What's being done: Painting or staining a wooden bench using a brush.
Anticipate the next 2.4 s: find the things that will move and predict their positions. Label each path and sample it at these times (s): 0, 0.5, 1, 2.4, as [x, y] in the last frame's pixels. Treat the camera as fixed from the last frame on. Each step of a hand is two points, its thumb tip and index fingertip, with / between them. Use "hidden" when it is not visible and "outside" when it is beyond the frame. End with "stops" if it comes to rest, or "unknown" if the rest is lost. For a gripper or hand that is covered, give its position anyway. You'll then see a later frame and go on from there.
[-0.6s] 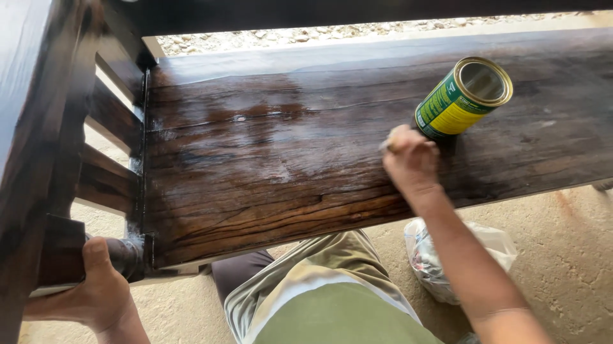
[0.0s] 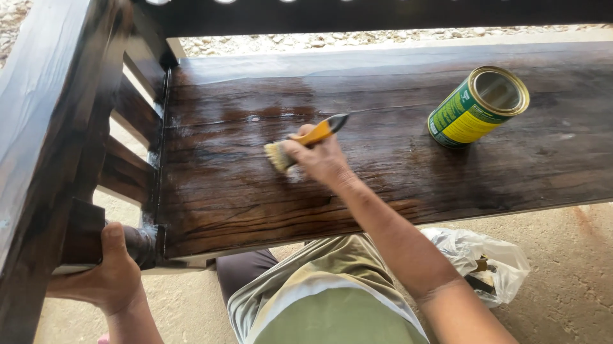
paintbrush with orange and black handle: [306, 140] [410, 135] [425, 123] [292, 127]
left hand: [116, 227]/[34, 253] [123, 226]/[43, 250] [103, 225]/[78, 229] [114, 237]/[112, 230]
right hand: [286, 142]/[295, 148] [393, 141]/[405, 143] [407, 115]/[414, 121] [282, 132]/[292, 132]

